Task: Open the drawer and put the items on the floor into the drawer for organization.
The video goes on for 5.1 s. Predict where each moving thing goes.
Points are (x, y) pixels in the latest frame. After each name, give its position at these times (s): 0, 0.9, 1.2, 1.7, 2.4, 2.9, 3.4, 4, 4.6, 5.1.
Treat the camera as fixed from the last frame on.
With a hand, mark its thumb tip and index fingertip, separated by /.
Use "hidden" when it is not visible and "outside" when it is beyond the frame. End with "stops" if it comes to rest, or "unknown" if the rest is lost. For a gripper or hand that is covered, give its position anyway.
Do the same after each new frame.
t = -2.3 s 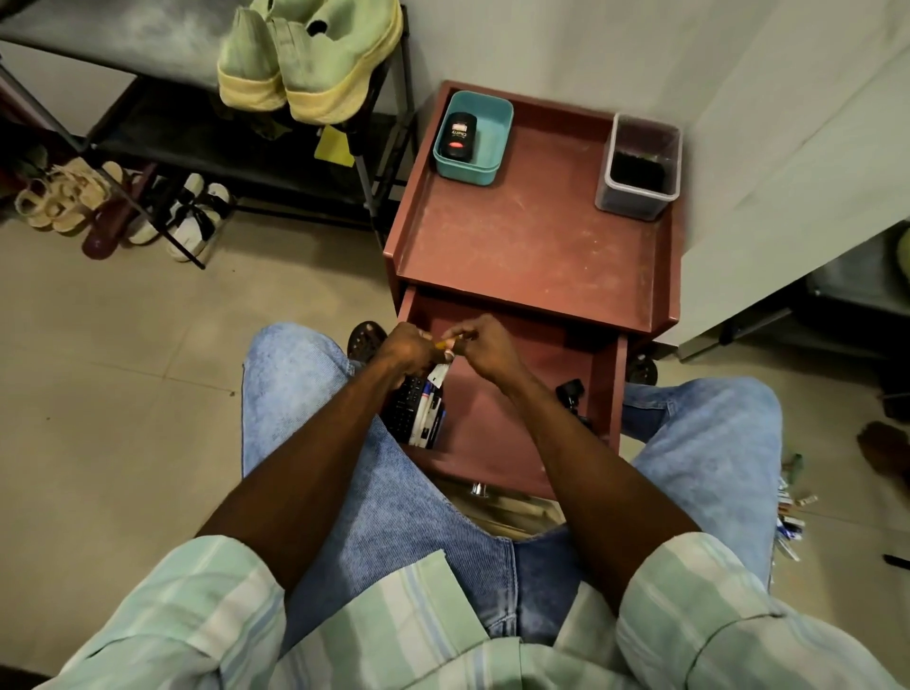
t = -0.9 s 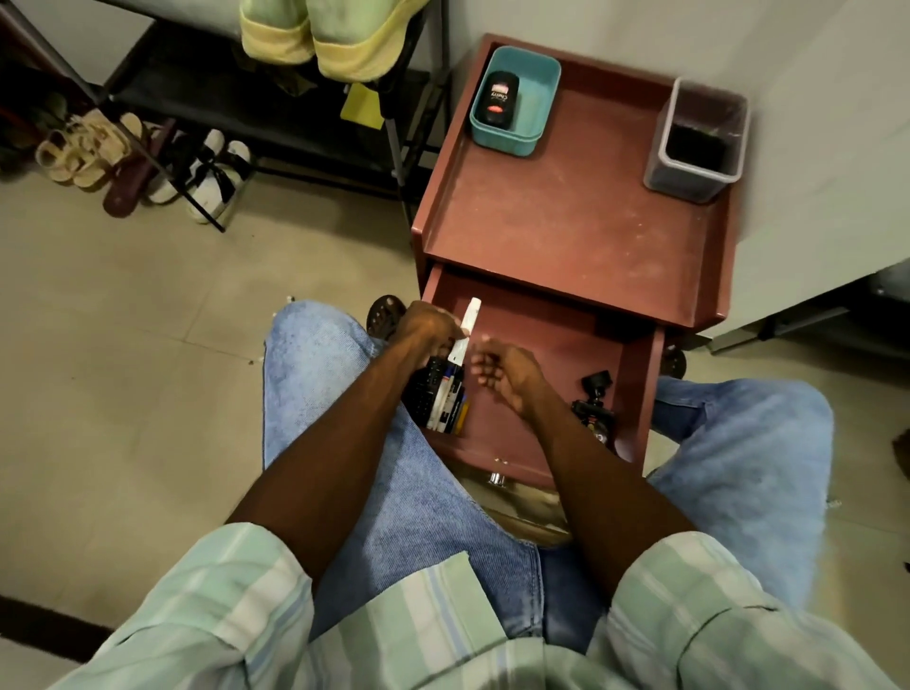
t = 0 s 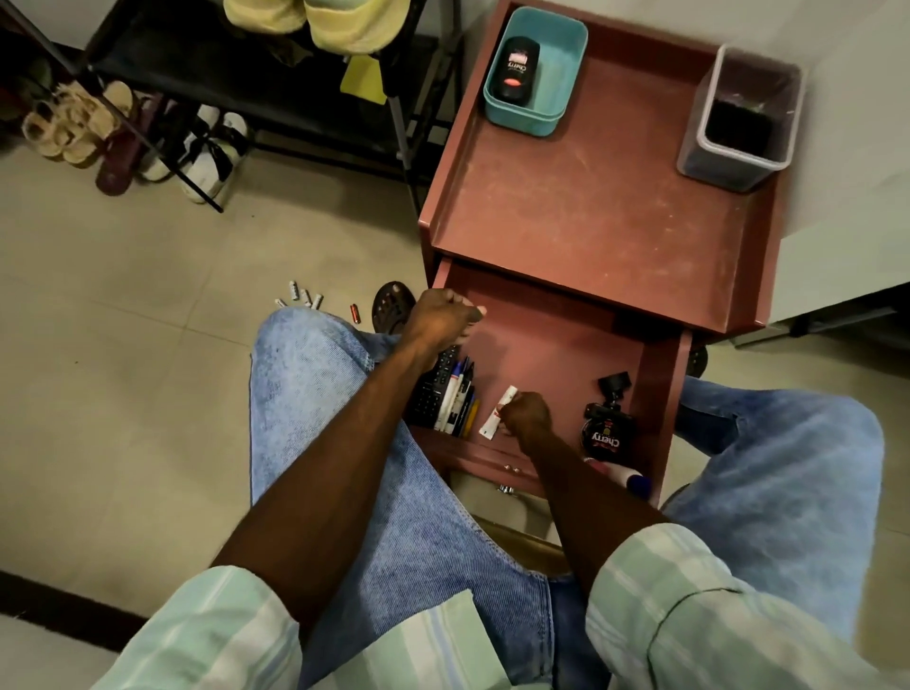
white battery: hidden hidden hidden (268, 349) (268, 349) (316, 319) (350, 309) (355, 301) (376, 293) (373, 296)
white battery: hidden hidden hidden (285, 325) (285, 325) (285, 325) (283, 321) (351, 299) (375, 292) (371, 294)
left hand: (482, 311)/(473, 309) (468, 317)/(466, 322) (398, 248)/(400, 247) (209, 289)/(216, 290) (279, 350)/(270, 362) (313, 319)/(311, 324) (286, 322)/(279, 331) (326, 339)/(324, 334) (339, 318)/(335, 312) (347, 313)/(342, 315)

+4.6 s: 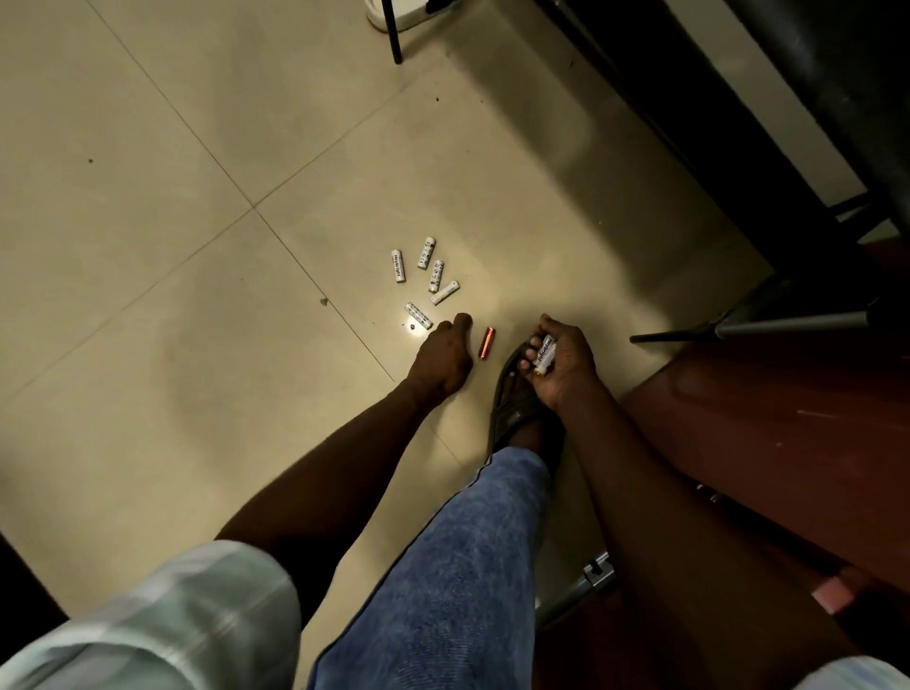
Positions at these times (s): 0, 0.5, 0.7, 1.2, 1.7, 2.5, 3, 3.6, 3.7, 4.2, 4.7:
white battery: (545, 354) (538, 354) (533, 355) (518, 344) (520, 354) (517, 347) (516, 350) (512, 352) (510, 352) (509, 353) (512, 363)
white battery: (547, 357) (541, 357) (536, 358) (521, 347) (520, 356) (518, 349) (516, 353) (511, 355) (510, 355) (509, 356) (513, 368)
red battery: (486, 343) (475, 337) (471, 335) (528, 354) (530, 358) (526, 352) (524, 354) (521, 356) (520, 356) (517, 356) (524, 368)
white battery: (427, 253) (427, 253) (427, 253) (427, 253) (427, 253) (427, 253) (427, 253) (427, 253) (427, 253) (427, 253) (443, 293)
left hand: (466, 345)/(466, 328) (481, 343)/(470, 337) (471, 349)/(456, 355) (476, 306)/(471, 322) (428, 309)/(416, 322) (438, 299)/(439, 303) (452, 285)/(440, 301) (392, 246)/(382, 265) (407, 249)/(387, 266) (416, 237)/(404, 266) (454, 298)/(445, 312)
right hand: (540, 321)/(538, 334) (535, 318)/(532, 335) (531, 317)/(527, 335) (528, 304)/(514, 323) (514, 317)/(509, 335) (511, 310)/(508, 329) (506, 313)/(503, 331) (502, 315)/(498, 333) (501, 314)/(497, 333) (499, 316)/(495, 335) (505, 323)/(501, 345)

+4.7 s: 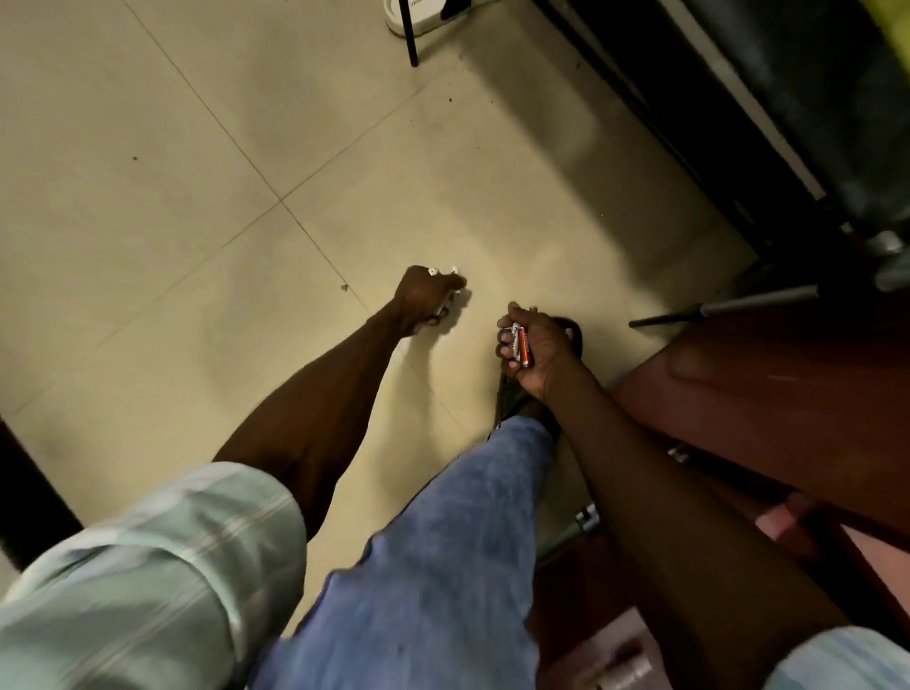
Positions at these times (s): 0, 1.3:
white battery: (516, 343) outside
white battery: (516, 346) outside
red battery: (525, 347) outside
red battery: (526, 347) outside
left hand: (463, 284)/(455, 296) outside
right hand: (510, 306)/(505, 325) outside

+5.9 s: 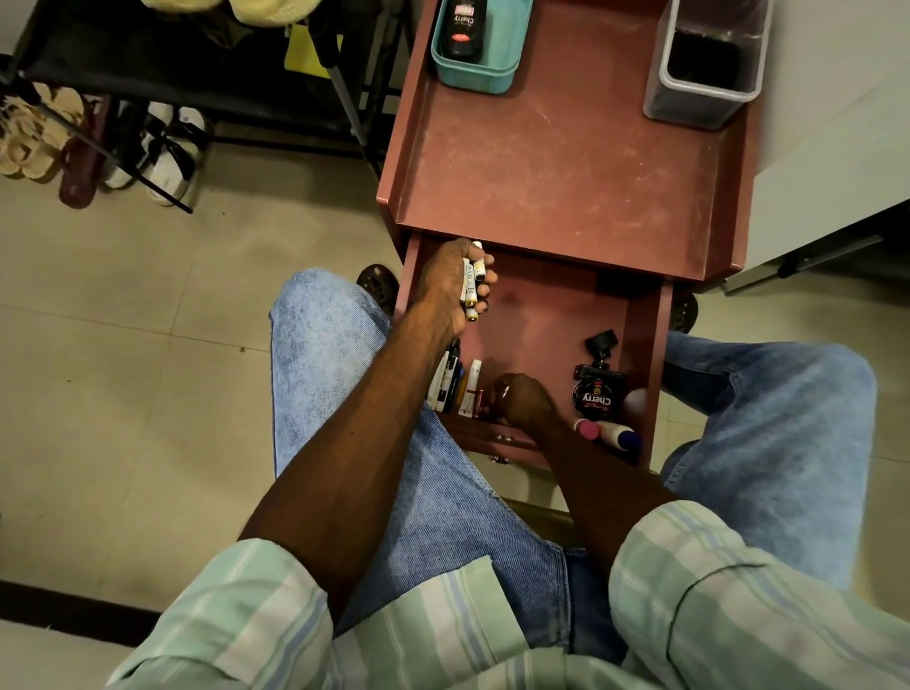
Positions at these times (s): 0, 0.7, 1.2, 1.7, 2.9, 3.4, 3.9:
left hand: (480, 263)/(492, 264) (481, 261)/(493, 262) (481, 256)/(493, 259) (481, 256)/(493, 260) (502, 320)/(509, 325) (506, 285)/(512, 287) (484, 328)/(491, 317)
right hand: (498, 405)/(491, 402) (513, 400)/(506, 404) (498, 409)/(504, 413) (509, 403)/(511, 403) (529, 336)/(519, 333) unknown

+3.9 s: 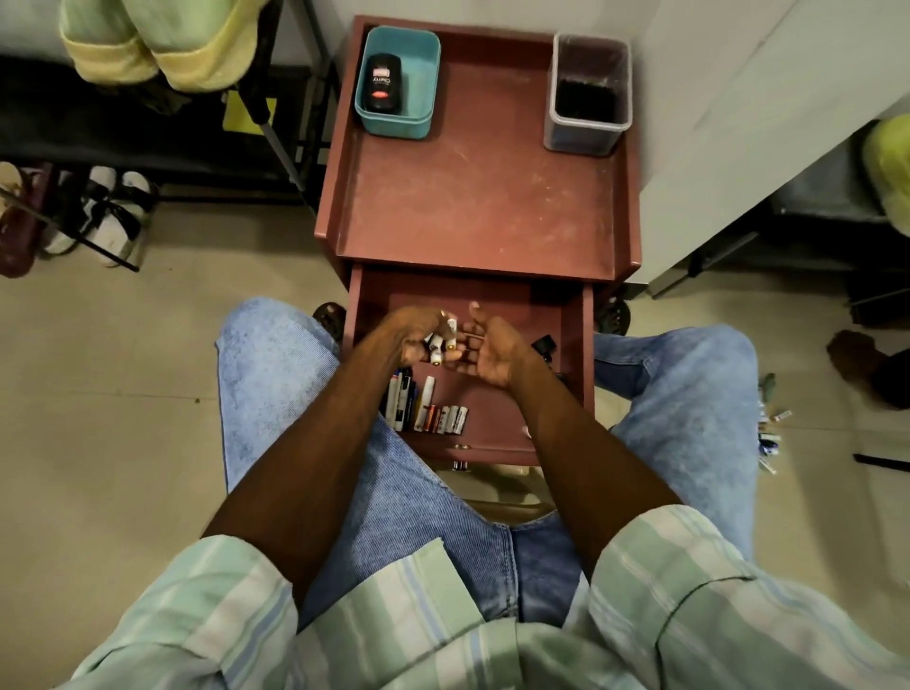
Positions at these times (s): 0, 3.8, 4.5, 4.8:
left hand: (433, 346)/(439, 335) (452, 334)/(460, 332) (465, 322)/(465, 324) (467, 319)/(464, 322)
right hand: (471, 307)/(452, 330) (487, 371)/(483, 382) (504, 397)/(504, 395) unknown

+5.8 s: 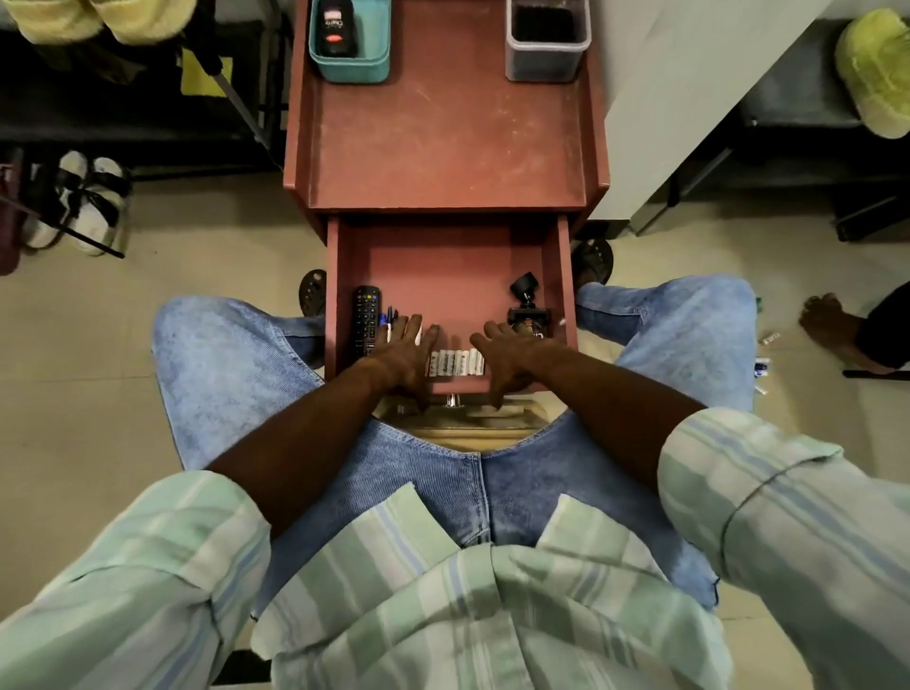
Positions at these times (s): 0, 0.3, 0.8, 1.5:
red-brown drawer: (449, 306) (449, 306) (448, 267) (450, 231)
left hand: (426, 410)/(433, 319) (431, 392)/(434, 296) (433, 334)/(421, 235) (424, 257)/(419, 186)
right hand: (493, 406)/(473, 333) (491, 390)/(468, 309) (484, 331)/(482, 235) (489, 256)/(496, 194)

